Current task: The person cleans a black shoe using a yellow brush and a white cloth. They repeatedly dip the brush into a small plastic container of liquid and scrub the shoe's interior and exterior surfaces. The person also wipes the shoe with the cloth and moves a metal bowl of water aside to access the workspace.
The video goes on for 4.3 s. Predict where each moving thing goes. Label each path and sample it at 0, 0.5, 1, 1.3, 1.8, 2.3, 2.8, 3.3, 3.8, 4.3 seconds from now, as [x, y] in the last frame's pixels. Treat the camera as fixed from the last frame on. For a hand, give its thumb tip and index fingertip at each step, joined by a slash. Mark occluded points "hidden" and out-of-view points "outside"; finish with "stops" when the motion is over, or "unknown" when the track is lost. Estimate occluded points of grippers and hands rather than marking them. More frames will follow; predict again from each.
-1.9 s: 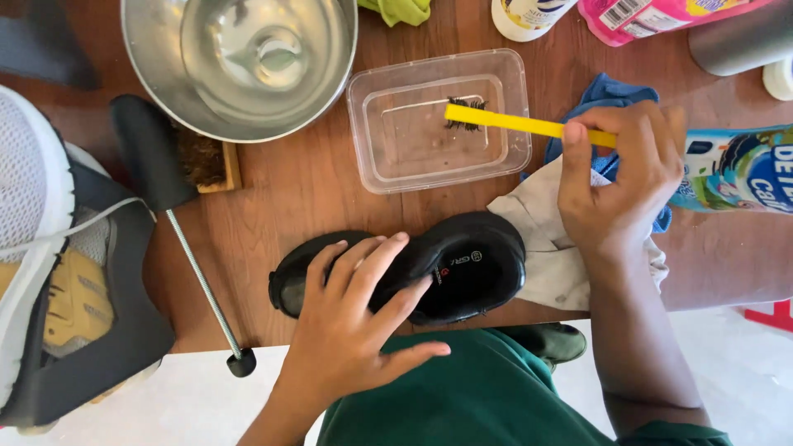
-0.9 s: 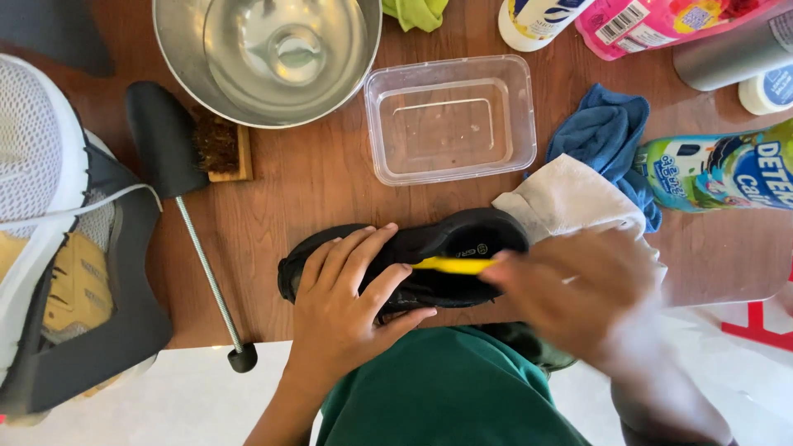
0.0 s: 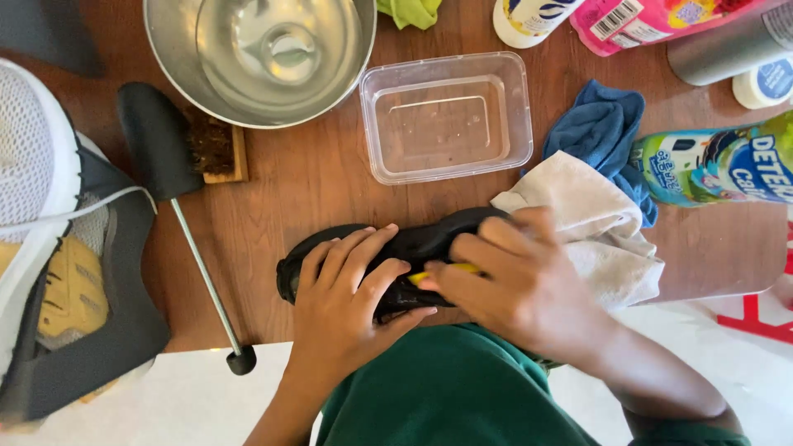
black shoe: [403, 258] [405, 260] [406, 260] [406, 264] [407, 270] [419, 275] [422, 282] [419, 285] [415, 266] [395, 257]
yellow brush: [465, 270] [504, 249] [478, 281] [561, 282] [442, 325] [497, 321] [619, 322] [573, 295] [581, 245] [564, 276]
left hand: [434, 304]/[403, 266] [431, 304]/[405, 263] [433, 305]/[404, 265] [409, 315]/[361, 248] [387, 320]/[363, 244] [432, 340]/[400, 266] [435, 327]/[436, 250] [428, 323]/[414, 225] [445, 330]/[432, 230] [404, 299]/[429, 279]
right hand: [429, 277]/[452, 278] [503, 231]/[534, 259] [471, 277]/[498, 291] [584, 262]/[606, 271] [449, 306]/[479, 332] [541, 292]/[554, 314] [684, 298]/[677, 313] [623, 250]/[615, 284] [638, 202]/[628, 225] [603, 222]/[597, 249]

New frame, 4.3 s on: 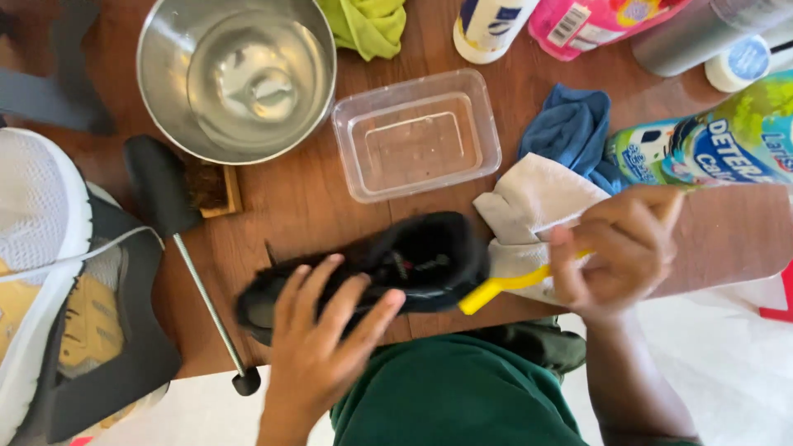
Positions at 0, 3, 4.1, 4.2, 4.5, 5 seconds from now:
black shoe: [365, 275] [342, 258] [329, 271] [336, 275] [353, 269] [389, 277]
yellow brush: [530, 278] [452, 266] [512, 206] [513, 197] [499, 157] [533, 213]
left hand: [380, 314]/[396, 293] [428, 321]/[389, 256] [391, 288]/[393, 259] [403, 295]/[408, 272] [355, 268]/[378, 241] [395, 301]/[405, 299]
right hand: [557, 221]/[561, 248] [546, 206]/[534, 224] [554, 161]/[570, 162] [563, 133]/[564, 163] [536, 112]/[556, 153] [548, 146]/[577, 185]

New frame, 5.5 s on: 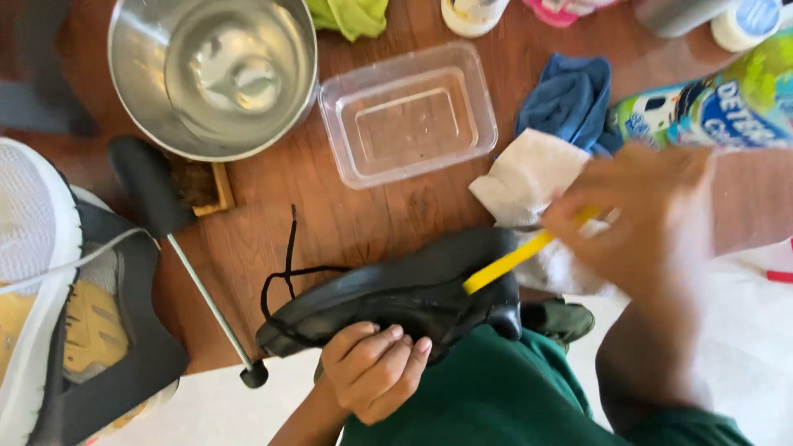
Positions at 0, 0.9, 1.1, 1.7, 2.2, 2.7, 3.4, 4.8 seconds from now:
black shoe: [396, 297] [388, 312] [391, 318] [395, 321] [391, 313] [394, 296] [407, 287] [372, 275]
yellow brush: [535, 245] [481, 275] [448, 298] [448, 295] [516, 246] [554, 283] [592, 285] [435, 161]
left hand: [427, 342]/[425, 351] [421, 354]/[422, 361] [422, 357]/[424, 363] [427, 359]/[428, 365] [405, 364]/[427, 348] [421, 341]/[430, 305] [343, 313]/[353, 286] [366, 329]/[342, 318]
right hand: [555, 206]/[548, 231] [499, 216]/[515, 263] [485, 238]/[500, 285] [492, 236]/[497, 267] [553, 195]/[569, 246] [582, 230]/[599, 273] [612, 325]/[556, 282] [458, 185]/[481, 178]

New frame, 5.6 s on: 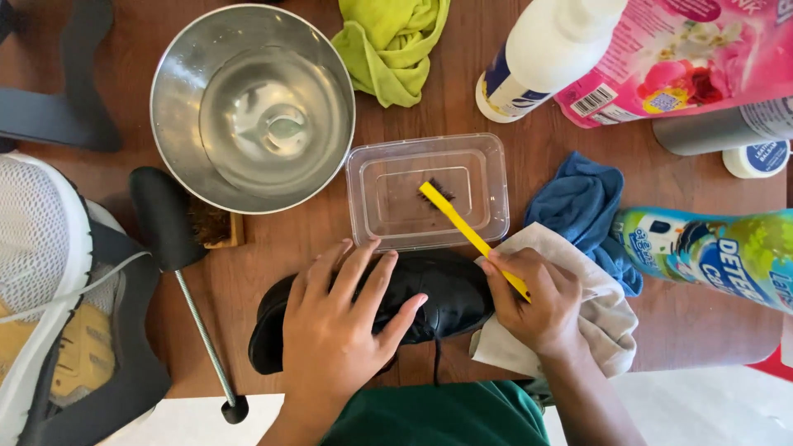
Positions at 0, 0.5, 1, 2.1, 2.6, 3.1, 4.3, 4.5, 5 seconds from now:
black shoe: [378, 304] [374, 303] [370, 305] [369, 319] [368, 317] [371, 316] [379, 347] [377, 364] [371, 371]
yellow brush: [476, 239] [478, 242] [496, 236] [527, 257] [472, 320] [475, 341] [530, 324] [489, 344] [502, 365]
left hand: [422, 294]/[390, 258] [421, 287]/[387, 254] [418, 288]/[385, 261] [410, 350]/[389, 303] [405, 346]/[390, 303] [394, 344]/[393, 304] [391, 373]/[395, 381] [391, 402]/[402, 404] [385, 408]/[399, 408]
right hand: [481, 265]/[498, 258] [485, 267]/[502, 259] [516, 270]/[530, 265] [536, 240]/[574, 265] [489, 268]/[520, 286] [513, 300]/[520, 321] [569, 291]/[576, 322] [542, 305]/[552, 337] [553, 317]/[556, 356]

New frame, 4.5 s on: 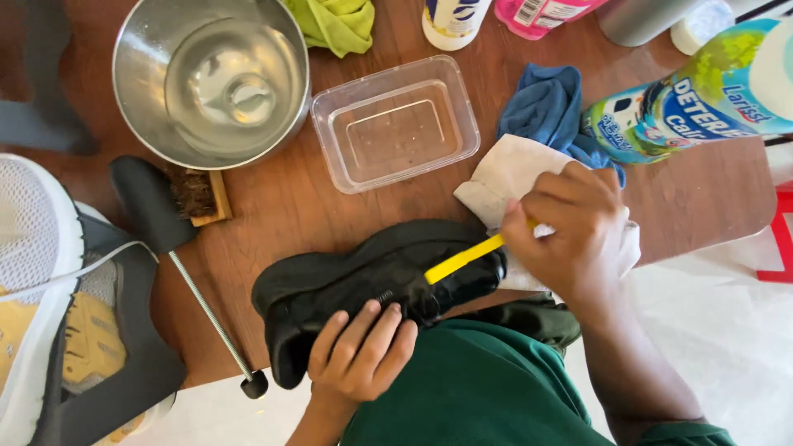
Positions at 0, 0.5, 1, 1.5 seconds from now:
yellow brush: [483, 248] [497, 256] [488, 245] [485, 264]

